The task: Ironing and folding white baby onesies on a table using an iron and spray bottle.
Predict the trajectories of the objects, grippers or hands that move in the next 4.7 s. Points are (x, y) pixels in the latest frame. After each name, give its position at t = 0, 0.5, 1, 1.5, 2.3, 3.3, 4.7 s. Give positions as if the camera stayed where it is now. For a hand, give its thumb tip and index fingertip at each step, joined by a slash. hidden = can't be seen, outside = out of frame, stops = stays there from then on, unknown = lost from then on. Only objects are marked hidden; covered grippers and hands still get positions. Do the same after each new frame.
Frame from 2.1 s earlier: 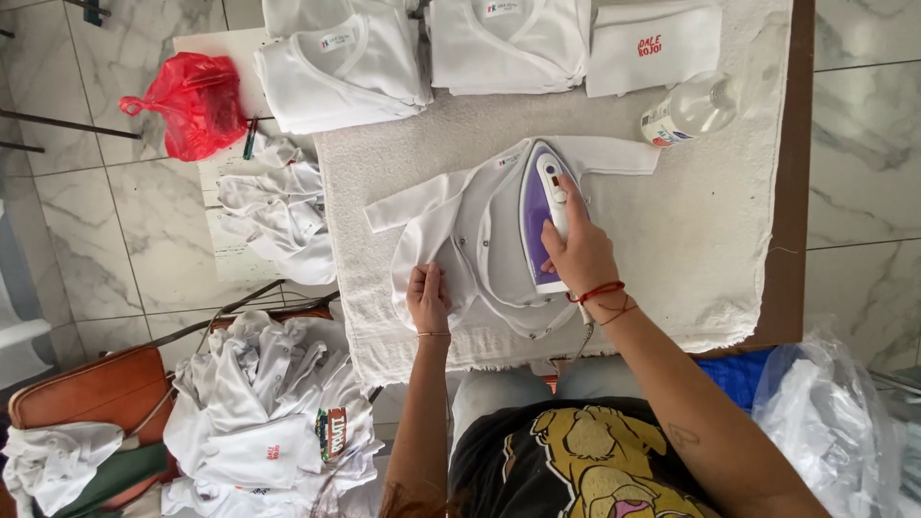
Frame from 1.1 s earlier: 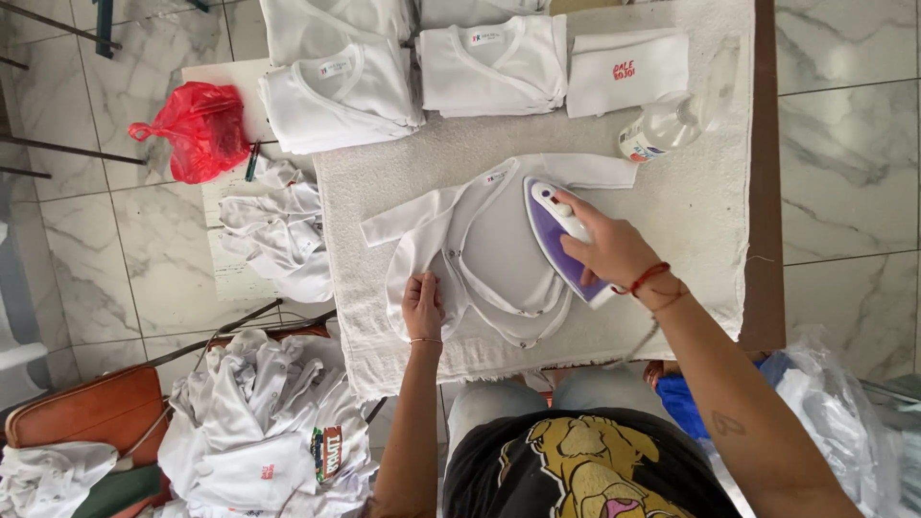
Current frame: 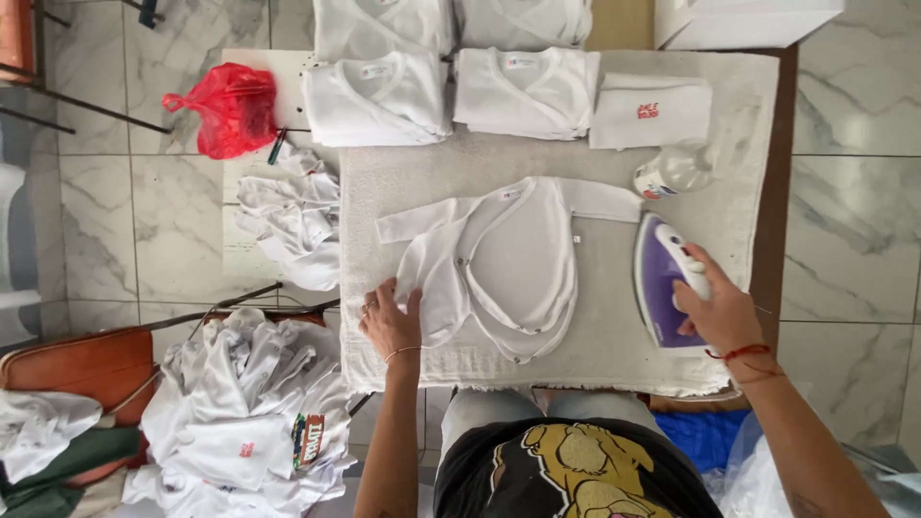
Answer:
purple and white iron: (671, 282) (691, 285) (691, 285) (691, 285) (691, 285) (575, 308) (575, 275)
white onesie with teddy bear print: (501, 265) (514, 254) (566, 286) (543, 374) (501, 277) (490, 281) (476, 275)
left hand: (417, 293)/(394, 285) (559, 348)/(549, 313) (498, 260)/(507, 245) (498, 316)/(480, 326) (519, 210)/(515, 192) (504, 243)/(503, 239) (485, 242)/(469, 235)
right hand: (680, 286)/(684, 248) (517, 291)/(528, 279) (614, 300)/(603, 295) (640, 379)/(622, 377) (570, 280)/(585, 227) (576, 326)/(589, 282) (578, 294)/(580, 254)

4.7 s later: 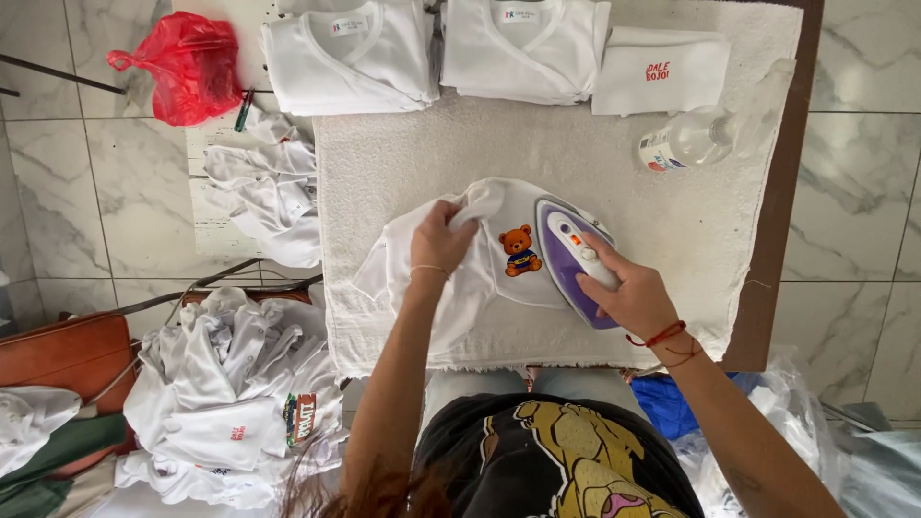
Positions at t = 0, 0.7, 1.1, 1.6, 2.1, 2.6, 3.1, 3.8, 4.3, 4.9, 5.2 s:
purple and white iron: (580, 262) (536, 300) (612, 280) (615, 314) (608, 306) (621, 306) (588, 313) (576, 311) (595, 268) (617, 285) (687, 289)
white onesie with teddy bear print: (472, 259) (478, 255) (482, 256) (485, 261) (479, 260) (477, 264) (479, 264) (479, 259) (476, 264) (474, 263) (487, 286)
left hand: (481, 224)/(463, 215) (446, 178)/(439, 177) (454, 214)/(438, 204) (520, 313)/(517, 316) (466, 330)/(470, 330) (475, 305)/(487, 295) (464, 311)/(472, 309) (466, 314)/(471, 307) (499, 310)/(499, 295) (501, 215)/(475, 220) (490, 244)/(478, 253)
right hand: (583, 283)/(585, 239) (535, 323)/(531, 283) (615, 309)/(602, 272) (620, 344)/(593, 317) (615, 338)/(586, 313) (626, 335)/(606, 301) (590, 341)/(565, 311) (575, 337)/(561, 297) (597, 281)/(608, 241) (624, 300)/(635, 263) (700, 305)/(723, 270)

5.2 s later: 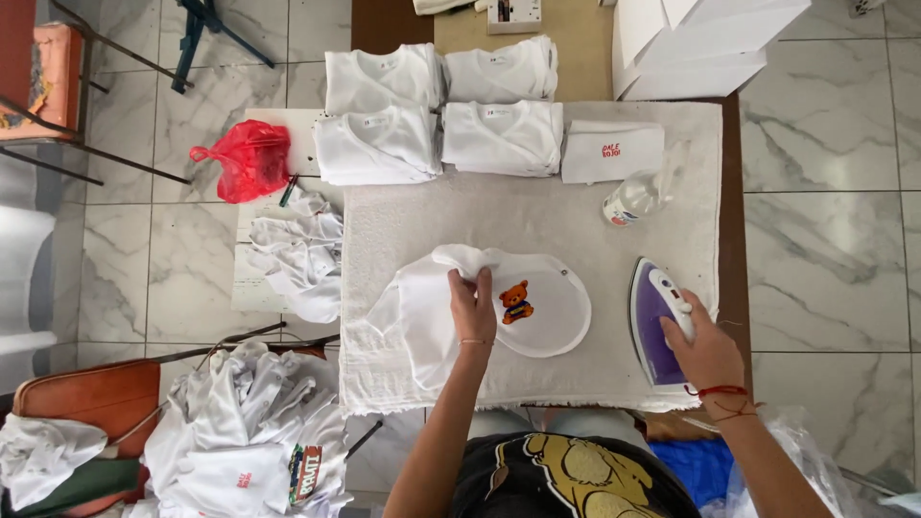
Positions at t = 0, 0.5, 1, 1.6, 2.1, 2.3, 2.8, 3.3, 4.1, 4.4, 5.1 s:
white onesie with teddy bear print: (482, 309) (474, 369) (491, 353) (483, 294) (437, 292) (435, 301) (431, 309) (433, 307) (441, 284) (466, 295) (475, 291)
left hand: (483, 273)/(474, 282) (412, 364)/(420, 350) (399, 328)/(396, 343) (494, 327)/(483, 312) (354, 299)/(352, 282) (428, 301)/(418, 296) (421, 304)/(418, 310) (364, 295)/(319, 284) (454, 321)/(450, 306) (468, 268)/(468, 266) (508, 243)/(498, 238)
right hand: (661, 321)/(680, 294) (528, 347)/(512, 332) (588, 323)/(575, 303) (531, 348)/(533, 335) (446, 317)/(436, 297) (455, 296)/(441, 282) (424, 288)/(430, 287) (425, 289)/(429, 283) (457, 256)/(457, 254) (528, 237)/(531, 218) (571, 231)/(573, 224)

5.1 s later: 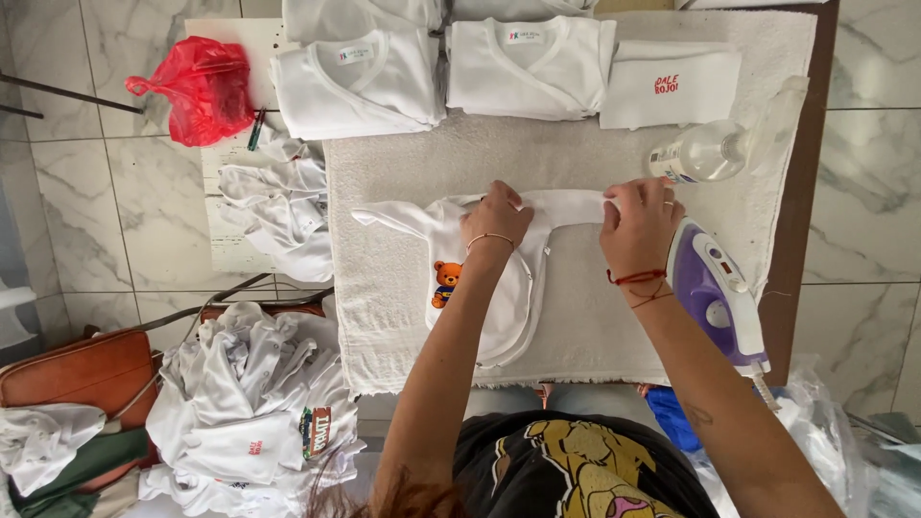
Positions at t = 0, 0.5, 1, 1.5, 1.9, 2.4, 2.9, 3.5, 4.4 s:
left hand: (527, 213)/(514, 206) (523, 249)/(523, 248) (531, 251)/(521, 249) (533, 242)/(522, 241) (464, 211)/(472, 206) (481, 213)/(480, 213) (450, 214)/(451, 188) (473, 332)/(467, 322) (473, 352)/(469, 346)
right hand: (609, 202)/(613, 196) (542, 246)/(538, 242) (539, 248)/(535, 240) (532, 252)/(536, 243) (537, 250)/(543, 244) (539, 251)/(550, 244) (561, 233)/(568, 231) (492, 368)/(501, 367) (490, 345)/(489, 341)

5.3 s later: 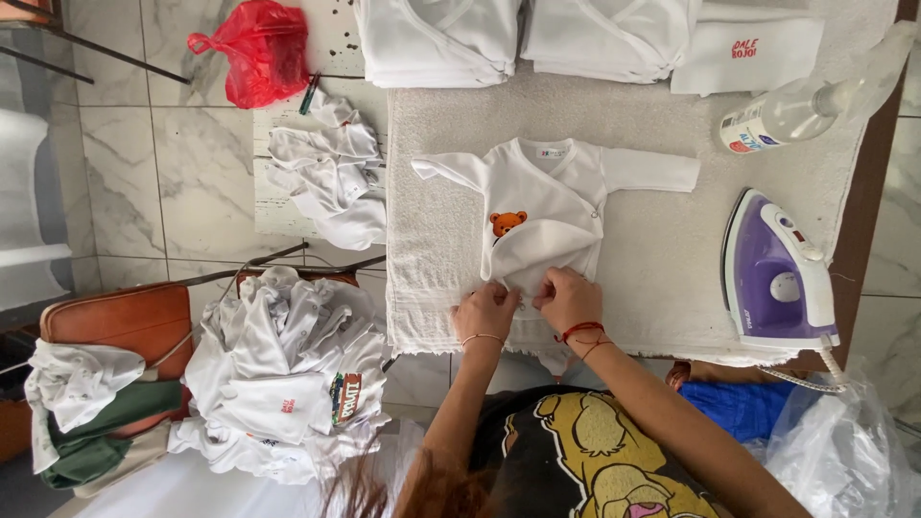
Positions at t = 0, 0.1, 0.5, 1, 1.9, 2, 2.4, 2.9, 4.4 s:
white onesie with teddy bear print: (543, 222) (543, 219) (544, 217) (544, 215) (546, 221) (544, 223) (613, 187) (622, 203) (568, 230)
left hand: (521, 290)/(506, 300) (519, 291)/(506, 298) (516, 295)/(503, 300) (508, 294)/(504, 297) (486, 173)/(479, 155) (483, 191)/(475, 175) (457, 207)/(435, 176) (443, 152)/(431, 156) (523, 309)/(541, 304)
right hand: (537, 300)/(546, 296) (538, 300)/(539, 290) (522, 303)/(534, 305) (520, 296)/(528, 297) (641, 178)/(652, 159) (650, 173)/(662, 160) (881, 166)/(847, 172) (913, 111)/(903, 123) (583, 309)/(572, 297)

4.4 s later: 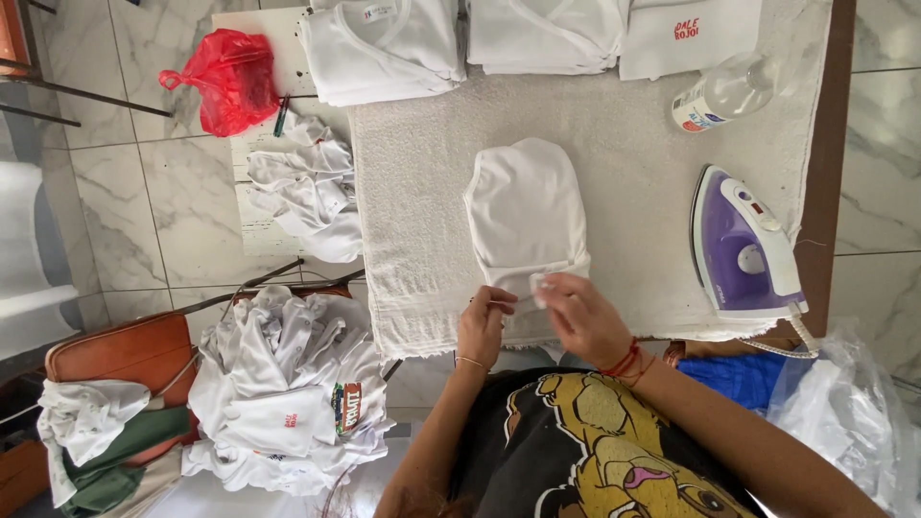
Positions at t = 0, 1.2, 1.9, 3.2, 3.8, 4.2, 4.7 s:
white onesie with teddy bear print: (528, 227) (536, 251) (531, 255) (533, 238) (535, 244) (534, 244) (529, 248)
left hand: (496, 308)/(512, 302) (485, 217)/(496, 224) (469, 227)/(481, 226) (508, 246)/(511, 245) (520, 255)/(504, 260) (514, 231)/(508, 192) (503, 295)/(509, 288)
right hand: (549, 302)/(534, 292) (577, 207)/(571, 197) (578, 214)/(566, 213) (563, 239)/(564, 238) (564, 250)/(567, 250) (556, 234)/(551, 199) (566, 293)/(553, 281)

